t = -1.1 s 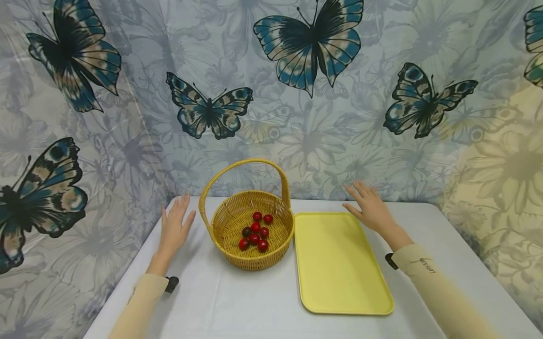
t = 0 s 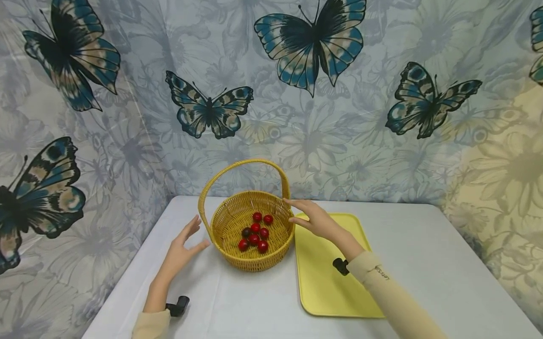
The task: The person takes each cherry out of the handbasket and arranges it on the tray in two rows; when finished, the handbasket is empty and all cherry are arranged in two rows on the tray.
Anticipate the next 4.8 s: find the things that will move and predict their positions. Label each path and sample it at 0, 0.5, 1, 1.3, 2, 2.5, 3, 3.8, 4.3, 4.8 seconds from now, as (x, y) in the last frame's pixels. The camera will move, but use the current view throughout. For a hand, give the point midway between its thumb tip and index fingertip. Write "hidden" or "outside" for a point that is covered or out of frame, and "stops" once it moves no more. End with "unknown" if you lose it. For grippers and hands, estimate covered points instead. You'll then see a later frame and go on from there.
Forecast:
red cherry: (264, 233) (264, 233) (264, 233) (264, 233) (264, 233) (264, 232) (263, 232) (261, 224) (264, 219) (265, 217)
left hand: (208, 229) (217, 235) stops
right hand: (295, 212) (279, 219) (277, 225) (272, 227) (270, 232) (270, 233) (270, 233) (269, 225) (271, 220) (272, 217)

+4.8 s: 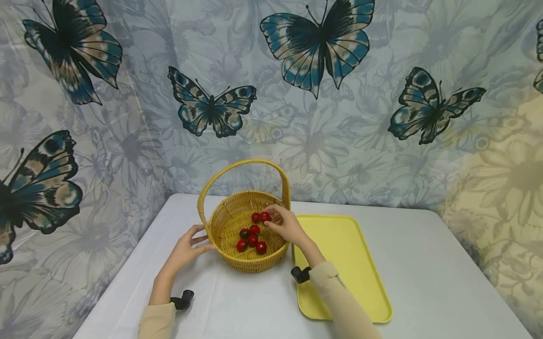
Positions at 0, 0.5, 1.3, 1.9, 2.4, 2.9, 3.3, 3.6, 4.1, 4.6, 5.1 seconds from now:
red cherry: (265, 218) (267, 217) (292, 216) (308, 218) (308, 227) (306, 233) stops
right hand: (271, 218) (275, 216) (300, 218) (315, 220) (313, 229) (311, 234) stops

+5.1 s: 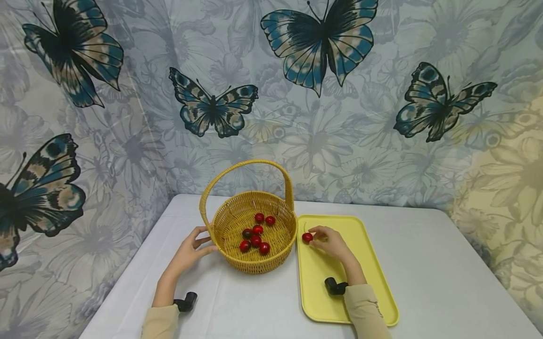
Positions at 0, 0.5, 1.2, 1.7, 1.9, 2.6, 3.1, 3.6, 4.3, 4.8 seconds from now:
right hand: (318, 237) (317, 238) (316, 237) (317, 235) (317, 230) (299, 228) (289, 233) (287, 233) (279, 228) (274, 223)

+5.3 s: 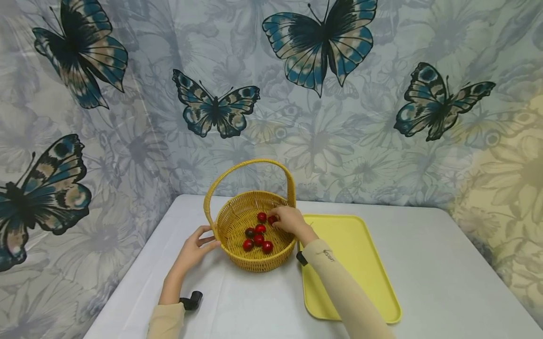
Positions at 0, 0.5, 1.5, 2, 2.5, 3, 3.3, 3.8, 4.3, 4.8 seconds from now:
red cherry: (272, 219) (274, 223) (271, 215) (274, 215) (277, 216) (281, 215) (286, 217) (298, 217) (310, 218) (318, 222)
right hand: (277, 221) (277, 224) (276, 216) (279, 216) (281, 218) (286, 216) (292, 217) (304, 219) (316, 220) (325, 224)

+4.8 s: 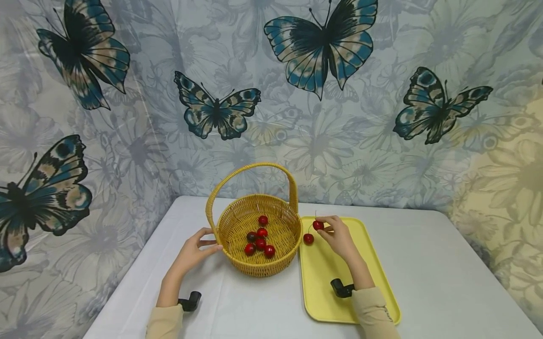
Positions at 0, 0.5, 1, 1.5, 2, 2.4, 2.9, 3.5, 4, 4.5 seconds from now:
red cherry: (318, 224) (321, 233) (320, 237) stops
right hand: (325, 226) (328, 234) (328, 237) (328, 238) (326, 237) (326, 238) (326, 238) (327, 235) (325, 229) (310, 227)

